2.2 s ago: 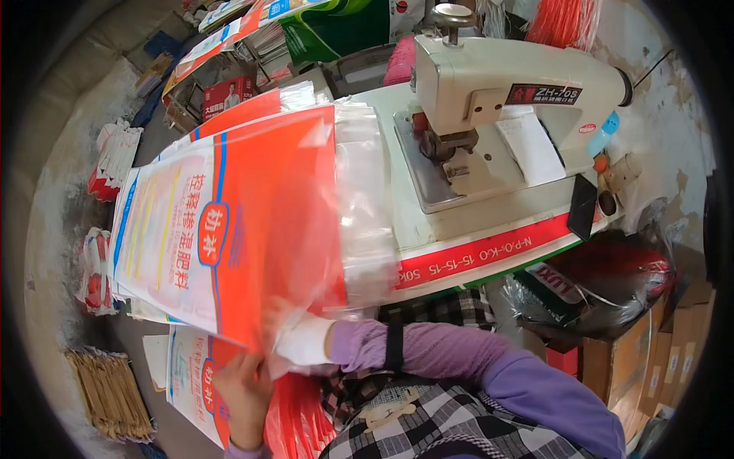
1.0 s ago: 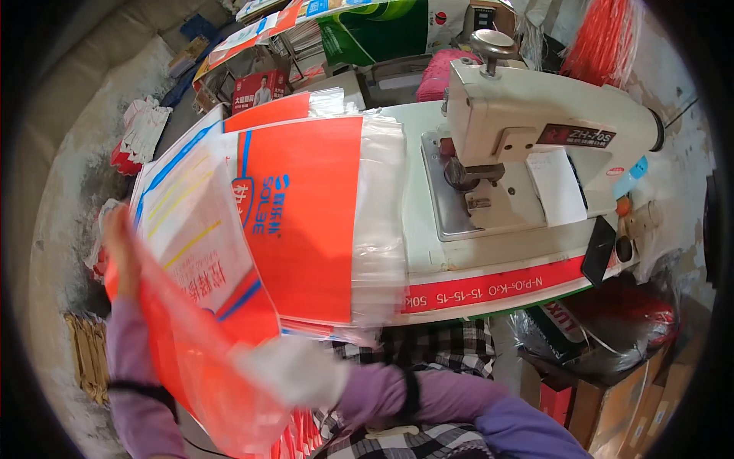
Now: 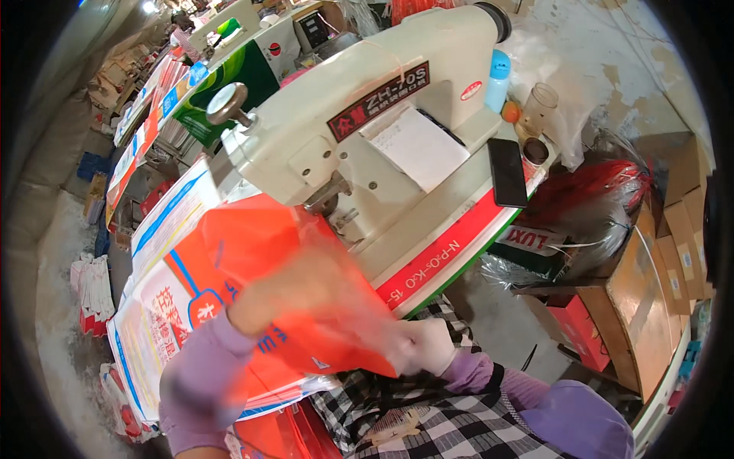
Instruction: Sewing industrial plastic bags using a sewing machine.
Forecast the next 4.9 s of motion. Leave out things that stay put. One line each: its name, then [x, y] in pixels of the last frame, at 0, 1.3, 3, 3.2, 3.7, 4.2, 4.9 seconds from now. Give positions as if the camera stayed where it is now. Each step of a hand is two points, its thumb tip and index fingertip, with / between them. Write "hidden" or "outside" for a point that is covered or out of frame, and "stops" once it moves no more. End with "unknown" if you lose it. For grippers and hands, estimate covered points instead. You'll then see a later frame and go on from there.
orange and white woven plastic bag: [241, 275] [224, 296] [228, 281] [220, 269] [223, 254] [188, 290] [216, 336]
left hand: [343, 298]/[356, 280] [338, 360]/[347, 350] [368, 395]/[372, 388] [328, 359]/[335, 352] [186, 299]/[179, 238] [86, 378]/[81, 365] [301, 253]/[301, 234]
right hand: [395, 339]/[385, 323] [333, 302]/[319, 287] [353, 302]/[352, 266] [357, 333]/[359, 281] [325, 265]/[329, 224] [328, 369]/[323, 359] [368, 380]/[388, 381]

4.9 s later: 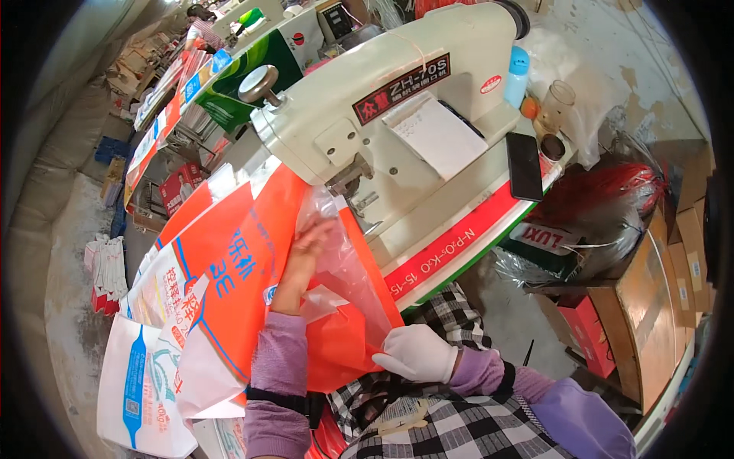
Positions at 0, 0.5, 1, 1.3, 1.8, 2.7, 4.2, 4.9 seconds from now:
orange and white woven plastic bag: [229, 310] [234, 316] [217, 251] [198, 315] [213, 350] [254, 425] stops
left hand: [319, 233]/[319, 215] [349, 387]/[352, 368] [219, 342]/[213, 315] [194, 398]/[193, 390] outside/[257, 454] [304, 456]/[285, 454] [280, 241]/[283, 235] [280, 239]/[283, 233]
right hand: [376, 360]/[396, 363] [404, 327]/[411, 329] [319, 309]/[329, 306] [277, 368]/[285, 365] [253, 290]/[236, 283] [329, 403]/[322, 401] [420, 274]/[394, 266] [416, 277]/[392, 266]

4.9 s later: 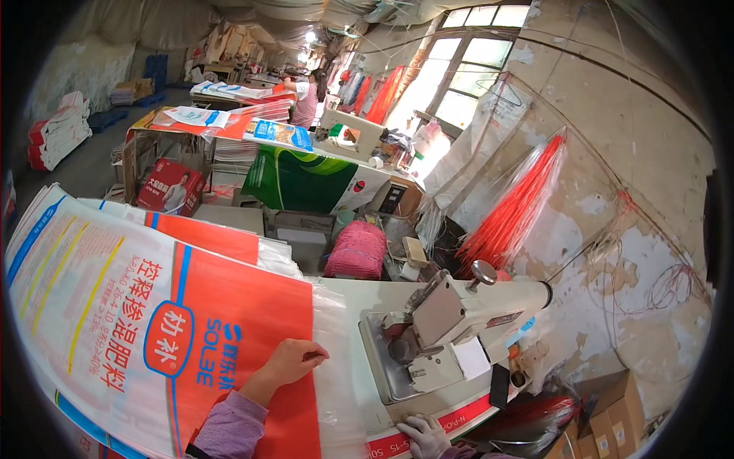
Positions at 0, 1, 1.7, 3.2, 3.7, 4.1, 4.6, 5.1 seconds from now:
orange and white woven plastic bag: [172, 339] [172, 339] [161, 339] [154, 378] [151, 398] [132, 401] [225, 391] [242, 389]
left hand: [322, 359]/[325, 355] [309, 432]/[301, 436] outside/[331, 451] outside unknown
right hand: [415, 438]/[402, 425] [405, 428]/[400, 414] [324, 444]/[312, 440] [343, 411]/[333, 402] [350, 413]/[347, 400] outside/[288, 452] outside/[413, 443] outside/[411, 456]

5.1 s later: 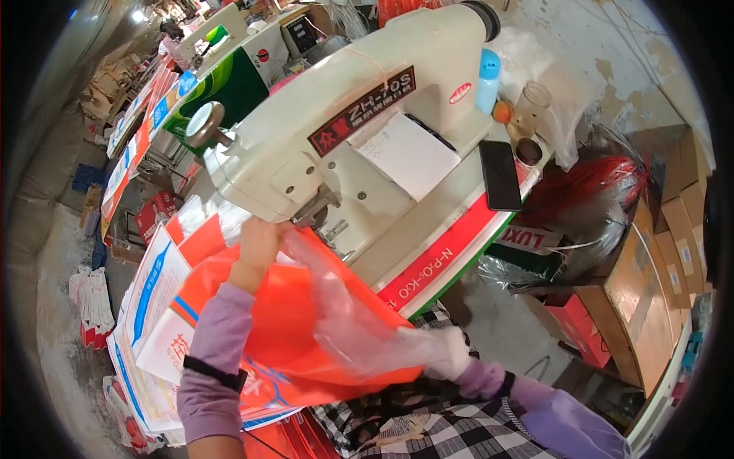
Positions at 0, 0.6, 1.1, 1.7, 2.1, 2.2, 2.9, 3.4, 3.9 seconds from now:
orange and white woven plastic bag: [262, 321] [225, 331] [246, 326] [269, 302] [252, 272] [262, 297] [243, 325] [207, 311] [235, 340]
left hand: [287, 234]/[295, 228] [318, 378]/[328, 381] [358, 370]/[355, 369] [262, 297]/[260, 286] [336, 349]/[333, 339] [349, 394]/[343, 387] [393, 408]/[413, 385] [98, 300]/[97, 301] [250, 417]/[253, 397]
right hand: [412, 348]/[400, 329] [323, 332]/[313, 332] [369, 371]/[356, 340] [362, 314]/[352, 277] [334, 277]/[330, 239] [347, 293]/[344, 253] [324, 261]/[323, 231] [336, 324]/[354, 319] [349, 396]/[342, 390]

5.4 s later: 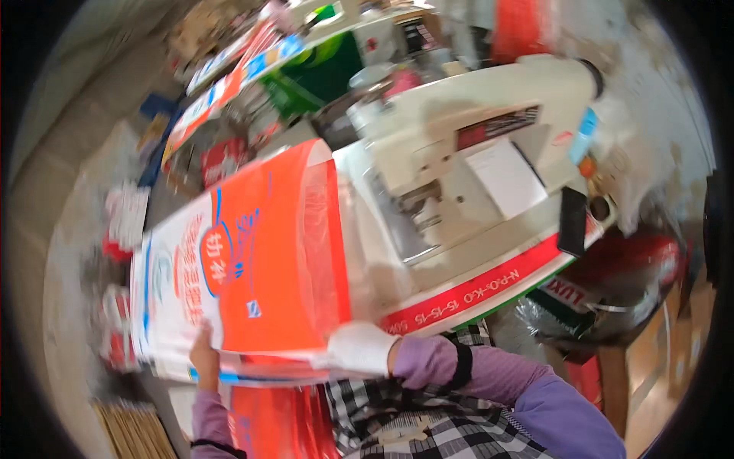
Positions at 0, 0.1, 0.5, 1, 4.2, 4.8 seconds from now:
orange and white woven plastic bag: [235, 258] [232, 276] [240, 310] [242, 448] [252, 430] [252, 430]
left hand: [209, 340]/[202, 321] [207, 355]/[200, 343] [271, 412]/[283, 411] outside unknown
right hand: [329, 357]/[343, 353] [329, 357]/[340, 350] [310, 253]/[305, 241] [284, 393]/[279, 392] [363, 383]/[370, 378] [340, 403]/[344, 401]

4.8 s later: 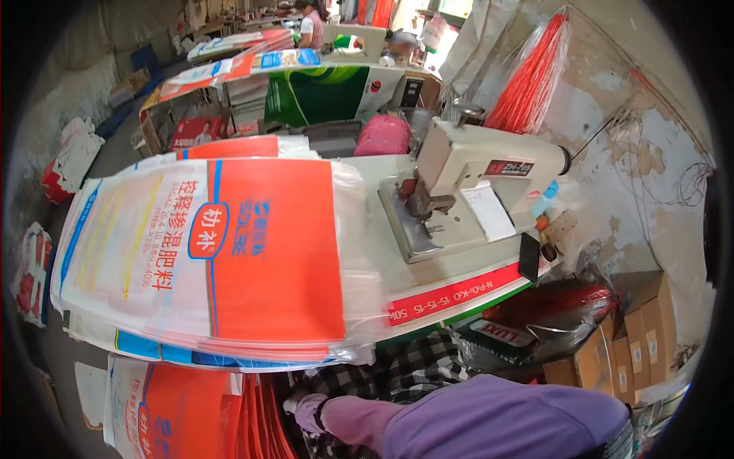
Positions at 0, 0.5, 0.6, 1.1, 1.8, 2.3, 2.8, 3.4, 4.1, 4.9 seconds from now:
dark plywood board: hidden [346, 452] outside [193, 441] [256, 426] [267, 427] [262, 438] [263, 420] stops
right hand: [285, 413]/[288, 412] [363, 433]/[361, 439] [398, 444]/[393, 456] [207, 435]/[204, 437] [298, 407]/[307, 395] [302, 413]/[273, 391] [323, 418]/[314, 414] [319, 443]/[283, 427] [288, 372]/[302, 342] [289, 358]/[295, 340]

